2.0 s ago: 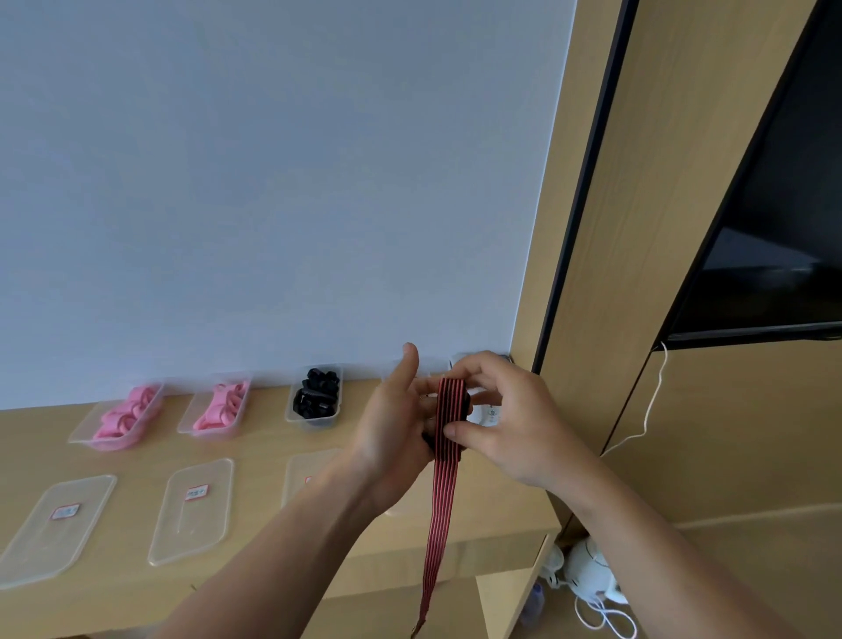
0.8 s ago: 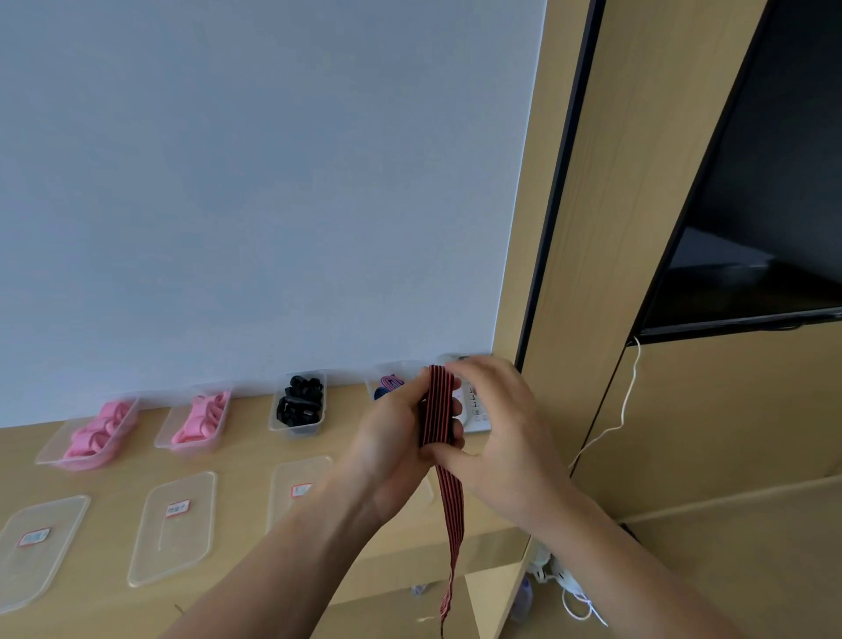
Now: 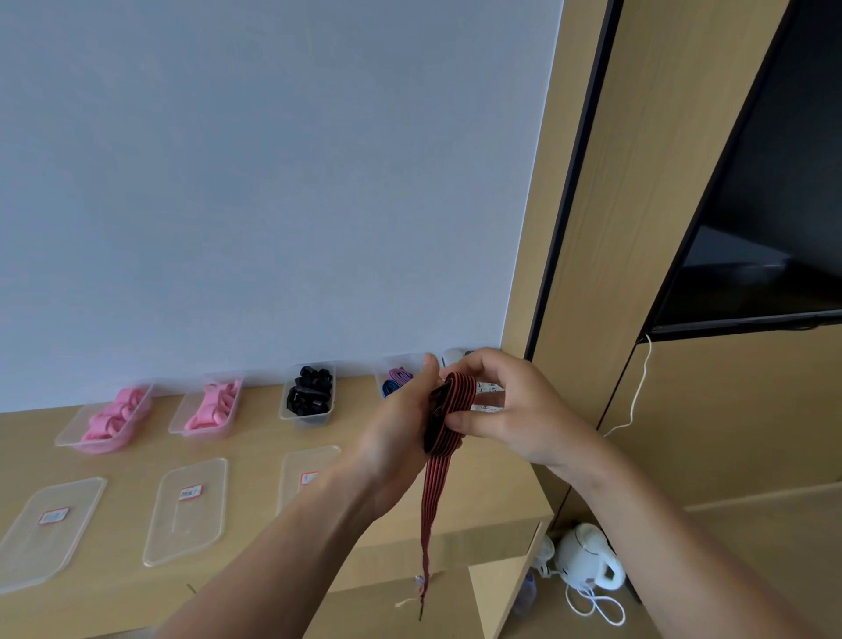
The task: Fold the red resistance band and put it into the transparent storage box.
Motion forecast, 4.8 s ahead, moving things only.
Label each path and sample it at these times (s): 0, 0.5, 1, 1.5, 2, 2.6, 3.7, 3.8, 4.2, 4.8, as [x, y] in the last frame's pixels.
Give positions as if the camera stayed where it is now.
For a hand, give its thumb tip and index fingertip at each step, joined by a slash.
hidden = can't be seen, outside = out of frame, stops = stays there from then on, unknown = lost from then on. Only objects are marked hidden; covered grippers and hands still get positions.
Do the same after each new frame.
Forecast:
red striped resistance band: [446, 422] [454, 399] [470, 380] [457, 403] [460, 402] [470, 377] [460, 413] [464, 399] [455, 407] [416, 412]
left hand: [434, 355]/[482, 385] [448, 385]/[476, 393] [463, 363]/[488, 385] [444, 336]/[477, 367] [469, 366]/[486, 376] [458, 360]/[491, 403] [463, 378]/[480, 396] [455, 372]/[479, 405] [442, 369]/[475, 407] [427, 383]/[435, 387]
right hand: [446, 420]/[451, 383] [462, 384]/[467, 352] [473, 357]/[475, 324] [477, 382]/[459, 379] [465, 401]/[460, 346] [479, 371]/[477, 333] [462, 415]/[463, 363] [465, 402]/[469, 351] [460, 398]/[467, 360] [430, 415]/[428, 391]

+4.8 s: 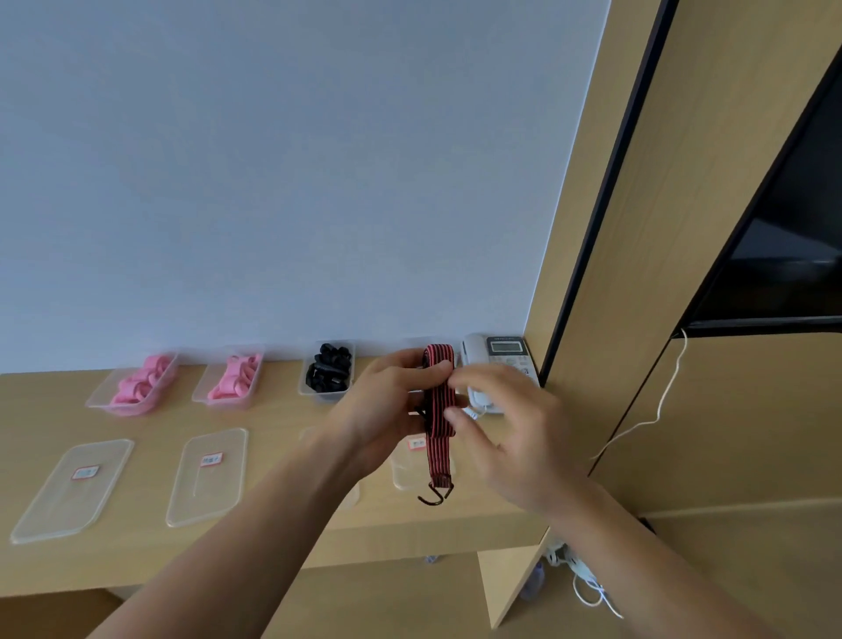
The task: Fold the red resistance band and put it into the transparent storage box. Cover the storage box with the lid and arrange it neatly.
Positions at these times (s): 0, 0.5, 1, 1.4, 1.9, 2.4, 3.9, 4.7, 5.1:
red striped resistance band: [438, 398] [429, 398] [411, 379] [376, 382] [371, 390] [408, 364] [417, 354] stops
clear labeled plastic lid: [418, 456] [418, 456] [418, 456] [418, 456] [418, 456] [418, 456] [418, 456] [419, 430] [425, 361]
left hand: [451, 369]/[458, 373] [431, 358]/[456, 392] [394, 353]/[431, 404] [365, 338]/[406, 373] [375, 367]/[382, 379] [410, 347]/[416, 351] [412, 369]/[412, 343] [376, 386]/[378, 385] [403, 356]/[398, 369]
right hand: [453, 403]/[452, 378] [434, 398]/[448, 343] [427, 376]/[417, 334] [382, 401]/[376, 374] [383, 436]/[388, 407] [421, 378]/[407, 372] [416, 365]/[427, 348] [392, 446]/[409, 414] [400, 376]/[419, 352]

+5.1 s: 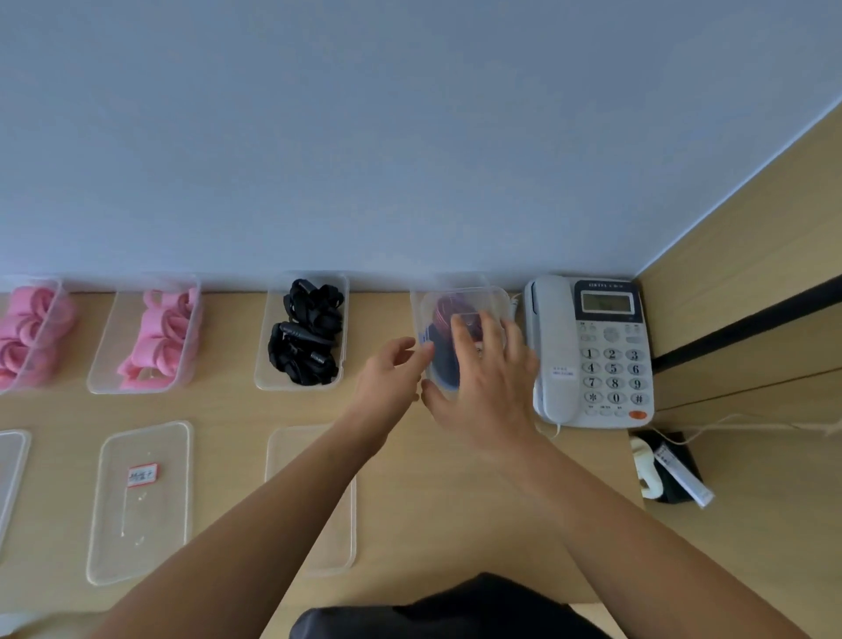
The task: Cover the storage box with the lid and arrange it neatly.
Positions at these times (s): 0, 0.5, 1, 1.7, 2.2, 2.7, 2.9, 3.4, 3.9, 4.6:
clear labeled plastic lid: [467, 336] [453, 332] [440, 346] [440, 346] [441, 343] [443, 343] [442, 341] [439, 342] [442, 330] [442, 330]
clear labeled plastic lid: [311, 498] [311, 498] [311, 498] [311, 498] [311, 498] [311, 498] [311, 498] [311, 498] [311, 498] [287, 469]
left hand: [430, 337]/[420, 338] [418, 330]/[418, 330] [404, 340]/[415, 337] [410, 344]/[410, 288] [429, 351]/[420, 290] [428, 412]/[423, 294] [429, 410]/[421, 290] [410, 398]/[417, 292] [356, 388]/[343, 333] [165, 393]/[193, 392]
right hand: [424, 379]/[458, 322] [430, 338]/[450, 302] [432, 346]/[439, 313] [431, 341]/[440, 310] [439, 338]/[440, 307] [434, 342]/[445, 303] [424, 341]/[443, 292] [416, 371]/[453, 303] [377, 403]/[412, 358] [213, 514]/[254, 442]

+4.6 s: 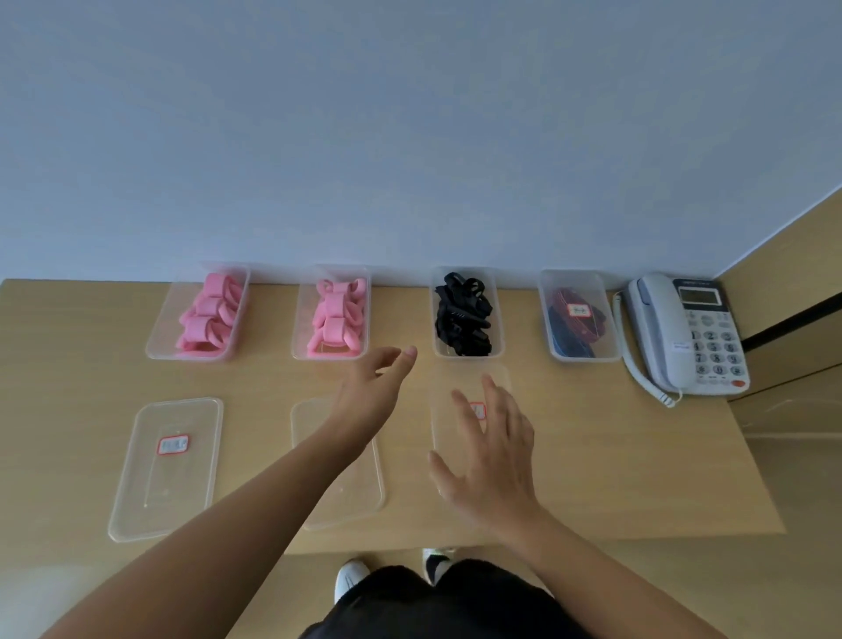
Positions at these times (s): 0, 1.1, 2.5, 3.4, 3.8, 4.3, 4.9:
clear labeled plastic lid: [474, 424] [465, 322] [467, 320] [463, 312] stops
clear labeled plastic lid: [337, 461] [337, 461] [337, 461] [337, 461] [318, 458] [311, 339] [333, 310]
left hand: [412, 345]/[411, 353] [443, 312]/[433, 311] [464, 361]/[450, 285] [373, 348]/[366, 325] [241, 380]/[241, 368] [254, 330]/[257, 333] [303, 313]/[299, 316]
right hand: [432, 455]/[454, 397] [501, 302]/[500, 298] [481, 329]/[494, 303] [420, 370]/[424, 371] [272, 488]/[307, 428] [264, 353]/[309, 309] [292, 318]/[329, 283]

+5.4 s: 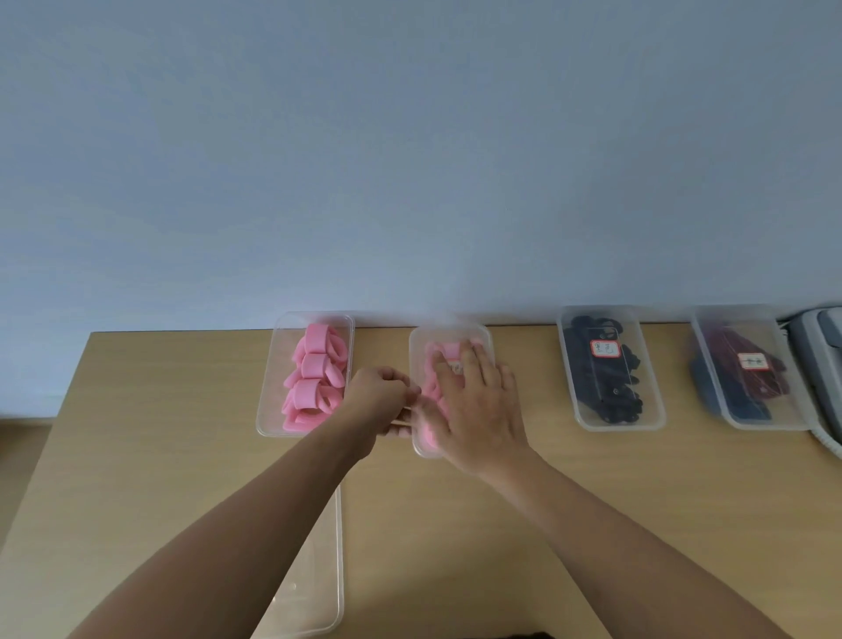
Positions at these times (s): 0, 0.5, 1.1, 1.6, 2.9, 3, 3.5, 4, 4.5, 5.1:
clear labeled plastic lid: [303, 560] [303, 560] [303, 560] [303, 560] [310, 372] [314, 373] [313, 392] [306, 391] [313, 381] [307, 377]
left hand: [414, 392]/[412, 392] [423, 396]/[428, 328] [428, 458]/[433, 334] [391, 432]/[388, 397] [256, 353]/[266, 357] [274, 358]/[278, 360] [276, 385]/[273, 388] [279, 379]/[266, 321] [289, 368]/[288, 325] [287, 434]/[282, 371]
right hand: [424, 390]/[443, 349] [443, 369]/[447, 329] [450, 401]/[481, 352] [407, 430]/[425, 395] [247, 386]/[299, 334] [252, 390]/[299, 334] [293, 364]/[314, 327] [301, 377]/[330, 332] [311, 378]/[341, 341] [311, 422]/[342, 373]

